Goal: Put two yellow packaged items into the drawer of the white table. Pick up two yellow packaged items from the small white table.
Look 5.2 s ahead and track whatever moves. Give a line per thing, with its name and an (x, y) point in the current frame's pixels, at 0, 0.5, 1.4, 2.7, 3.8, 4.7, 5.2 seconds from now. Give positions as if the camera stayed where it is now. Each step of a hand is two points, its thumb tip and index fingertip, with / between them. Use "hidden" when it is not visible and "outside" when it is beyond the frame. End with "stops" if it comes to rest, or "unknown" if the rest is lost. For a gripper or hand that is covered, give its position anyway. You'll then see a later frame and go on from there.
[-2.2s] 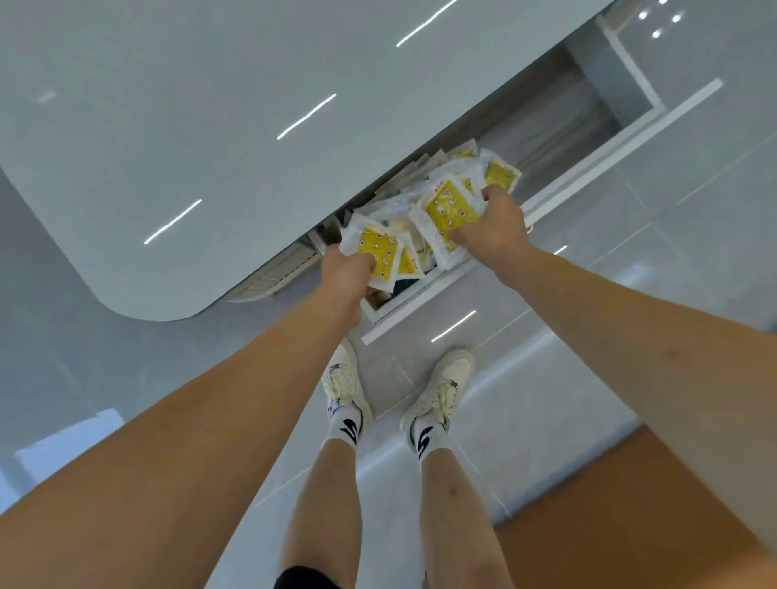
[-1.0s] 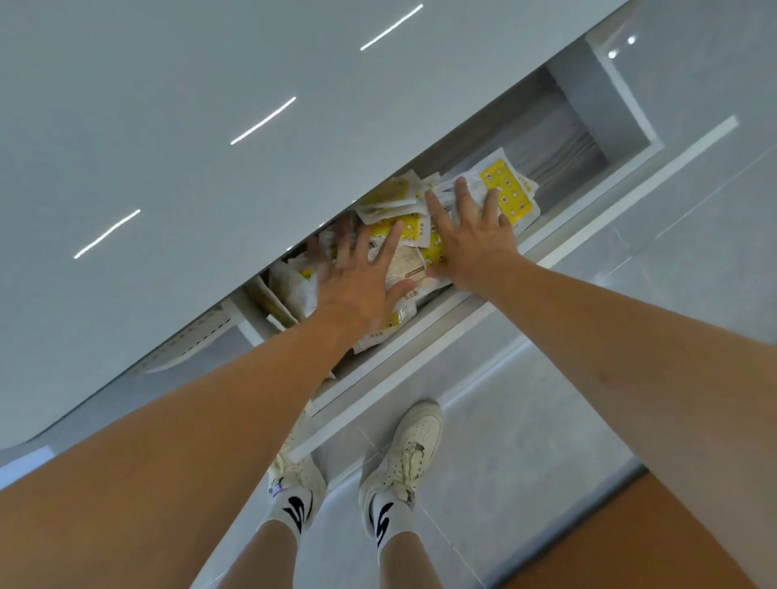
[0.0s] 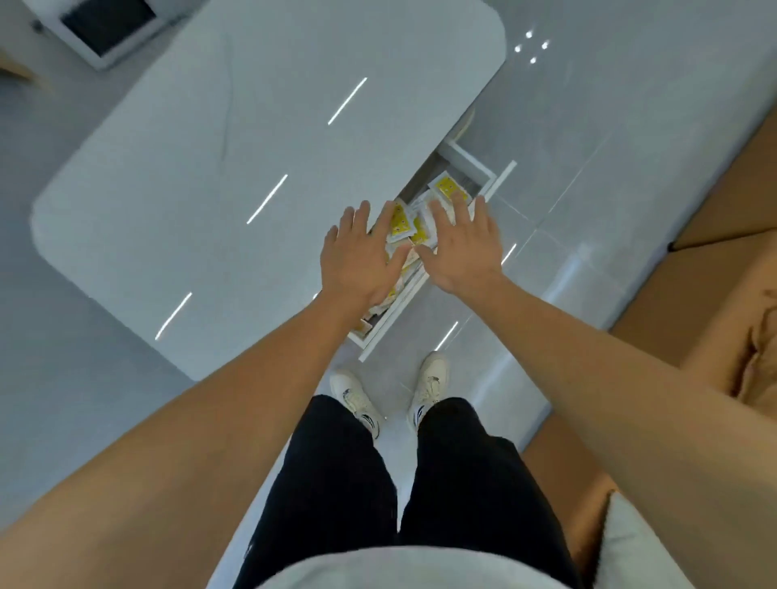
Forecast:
left hand: (406, 240)/(386, 199) (463, 343)/(484, 266) outside outside outside outside outside
right hand: (417, 241)/(439, 196) (463, 370)/(533, 323) outside outside outside outside outside

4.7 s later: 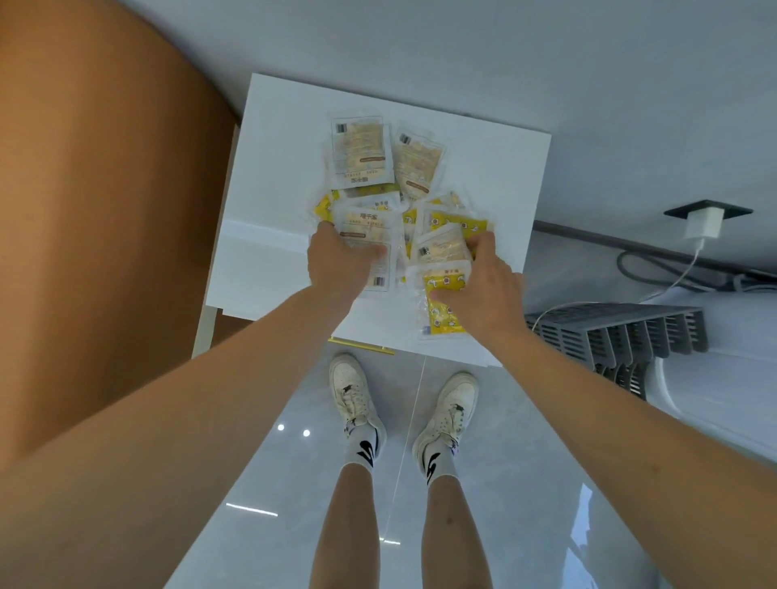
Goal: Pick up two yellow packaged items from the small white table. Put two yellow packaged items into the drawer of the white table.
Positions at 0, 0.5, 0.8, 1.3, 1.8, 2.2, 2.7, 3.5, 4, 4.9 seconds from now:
beige-backed snack packets: (367, 240) (347, 257) (208, 314) hidden hidden outside outside outside outside hidden
yellow patterned snack packets: (444, 289) (441, 272) (389, 295) hidden hidden outside outside outside outside hidden
left hand: (386, 245)/(348, 234) (357, 253)/(335, 238) (212, 310)/(179, 281) unknown
right hand: (429, 294)/(463, 252) (425, 253)/(451, 242) (364, 284)/(397, 255) unknown

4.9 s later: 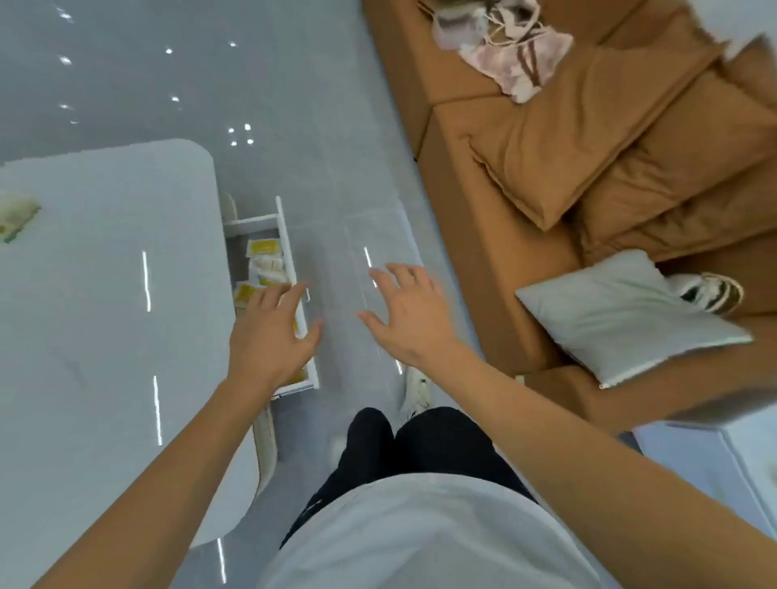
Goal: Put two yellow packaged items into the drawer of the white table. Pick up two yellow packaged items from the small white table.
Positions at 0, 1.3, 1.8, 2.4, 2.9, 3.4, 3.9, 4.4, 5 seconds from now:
left hand: (320, 317)/(302, 282) outside outside outside outside outside outside outside outside
right hand: (364, 309)/(377, 273) outside outside outside outside outside outside outside outside

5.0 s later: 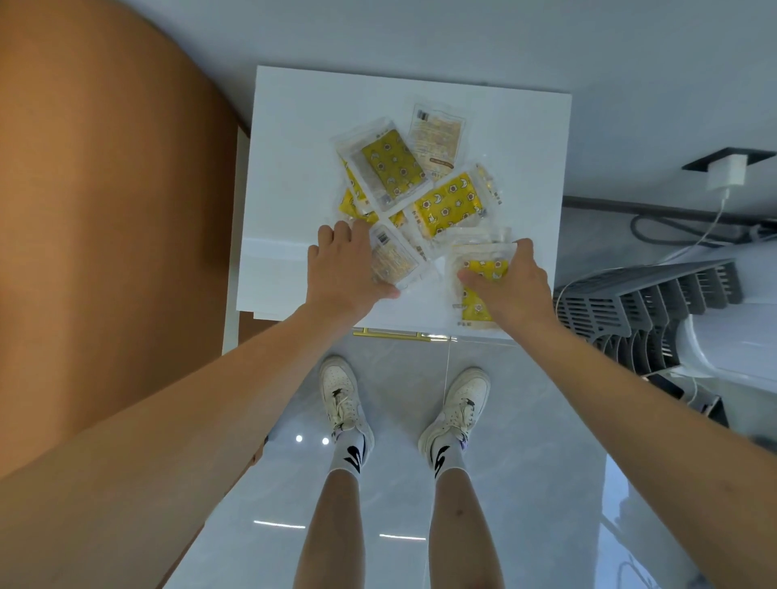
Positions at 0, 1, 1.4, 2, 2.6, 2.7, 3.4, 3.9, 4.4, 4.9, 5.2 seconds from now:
beige-backed snack packets: (393, 254) (322, 297) hidden hidden outside outside outside outside outside hidden hidden
yellow patterned snack packets: (482, 284) (463, 284) hidden hidden hidden outside outside outside outside hidden hidden
left hand: (401, 292)/(363, 236) (331, 304)/(332, 279) unknown
right hand: (459, 268)/(499, 251) (440, 269)/(468, 234) unknown

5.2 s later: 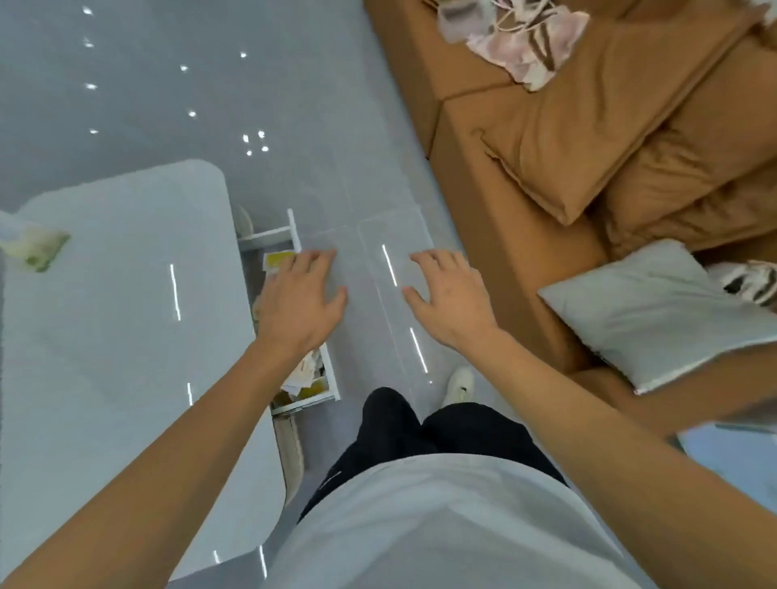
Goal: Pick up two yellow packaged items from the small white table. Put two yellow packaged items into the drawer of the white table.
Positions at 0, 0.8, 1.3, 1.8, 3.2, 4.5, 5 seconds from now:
left hand: (341, 286)/(330, 251) outside outside outside outside outside outside
right hand: (408, 287)/(414, 259) outside outside outside outside outside outside

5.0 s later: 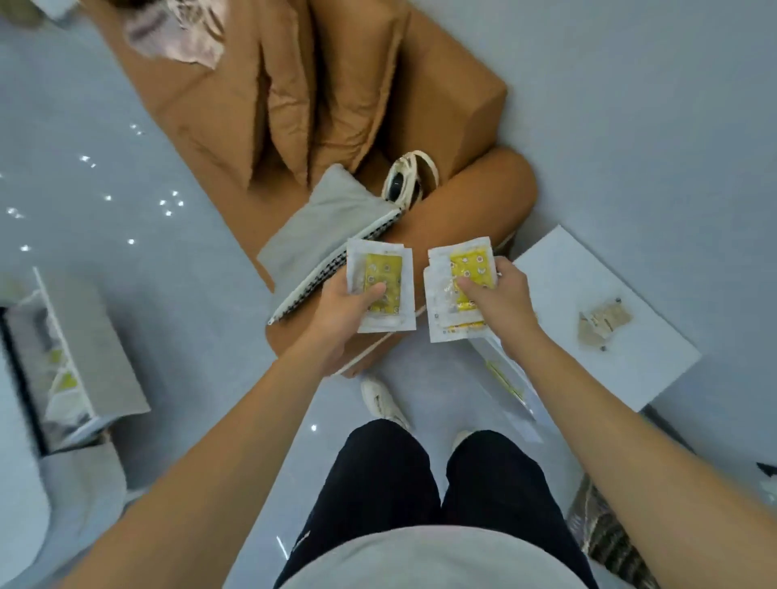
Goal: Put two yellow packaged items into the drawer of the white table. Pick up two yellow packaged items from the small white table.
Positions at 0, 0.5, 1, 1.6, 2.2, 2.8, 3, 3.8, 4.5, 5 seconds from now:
dark yellow snack packets: (381, 284) (20, 431) outside outside (28, 398) outside outside hidden hidden hidden
yellow patterned snack packets: (465, 285) (96, 357) outside outside (23, 378) outside outside hidden hidden hidden
left hand: (384, 290)/(383, 276) (38, 427)/(33, 414) outside outside (45, 403)/(44, 404) outside outside outside (346, 418)/(368, 378) (515, 339)/(524, 313)
right hand: (458, 280)/(468, 270) (113, 348)/(116, 332) outside outside (41, 373)/(39, 372) outside outside outside (392, 451)/(424, 434) (555, 367)/(581, 357)

